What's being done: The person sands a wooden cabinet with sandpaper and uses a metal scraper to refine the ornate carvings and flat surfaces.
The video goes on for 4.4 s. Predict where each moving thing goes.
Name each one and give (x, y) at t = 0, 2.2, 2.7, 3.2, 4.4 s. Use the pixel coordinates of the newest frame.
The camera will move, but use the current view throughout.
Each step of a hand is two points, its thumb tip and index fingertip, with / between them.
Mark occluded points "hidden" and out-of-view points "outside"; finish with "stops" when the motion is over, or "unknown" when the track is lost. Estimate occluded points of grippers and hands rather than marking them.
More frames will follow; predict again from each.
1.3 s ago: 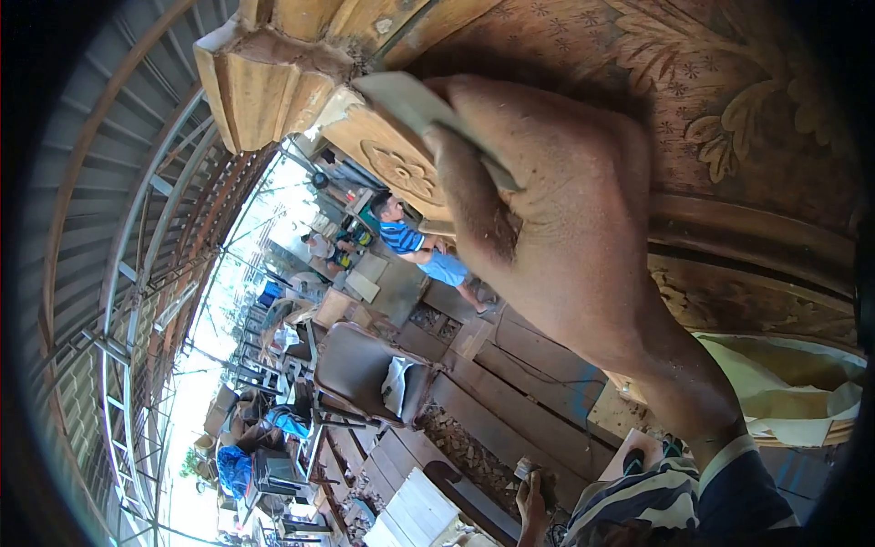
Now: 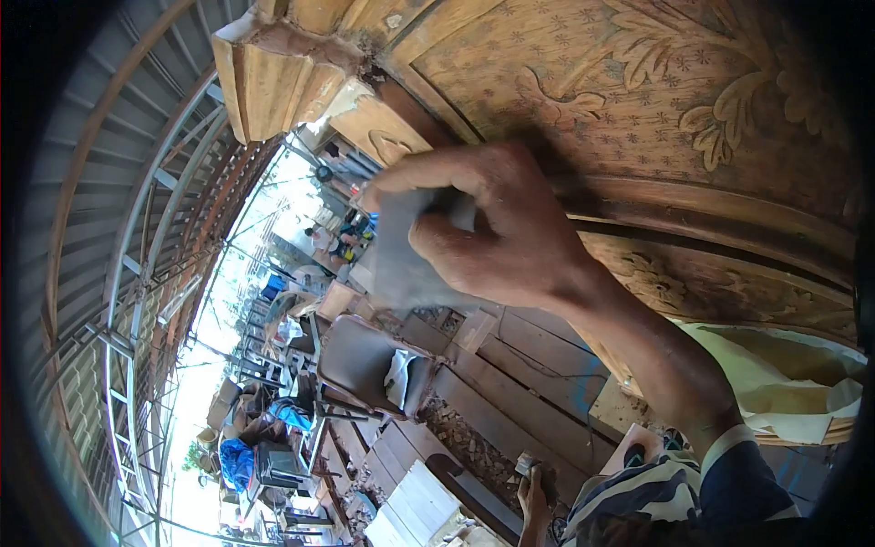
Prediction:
wide flat metal scraper: (410, 249) hidden hidden (408, 144) (361, 150)
narrow dark scraper blade: (530, 470) hidden hidden hidden (556, 436)
left hand: (535, 467)/(543, 466) (570, 448)/(575, 456) unknown
right hand: (412, 203)/(379, 169) (612, 433)/(611, 439) unknown

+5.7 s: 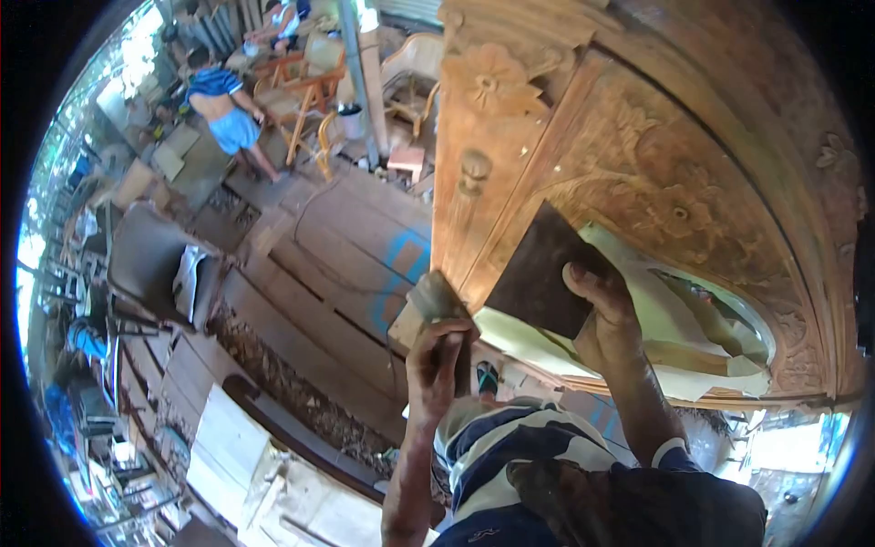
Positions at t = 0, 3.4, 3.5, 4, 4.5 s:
wide flat metal scraper: (544, 273) (482, 355) (480, 359) (470, 358) (450, 352)
narrow dark scraper blade: (439, 304) (445, 341) (443, 344) (437, 341) hidden
left hand: (463, 337)/(454, 321) (463, 375)/(455, 381) (461, 375)/(455, 381) (455, 373)/(448, 373) (441, 374)/(445, 376)

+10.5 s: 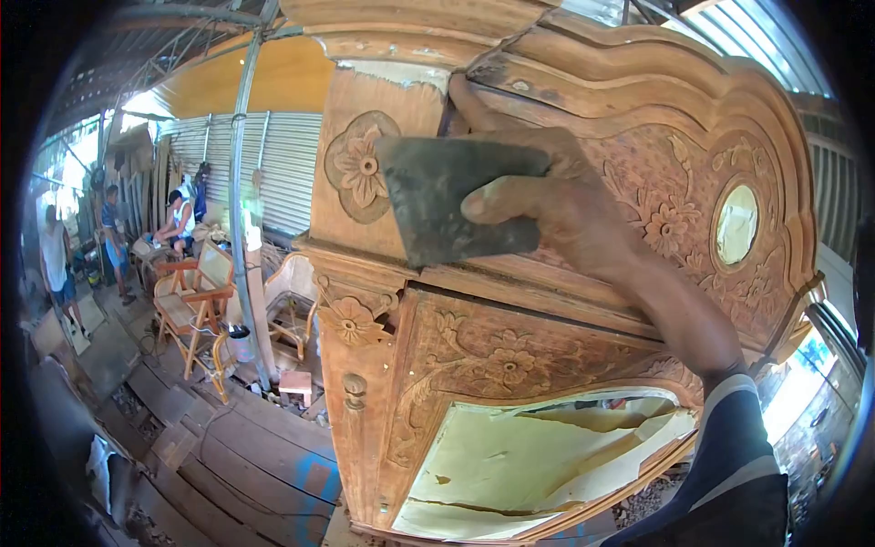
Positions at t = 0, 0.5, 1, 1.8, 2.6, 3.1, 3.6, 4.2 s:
wide flat metal scraper: hidden hidden (451, 186) (424, 492) (379, 511) (307, 540) outside outside
narrow dark scraper blade: hidden hidden hidden hidden hidden hidden (402, 496) (423, 461)

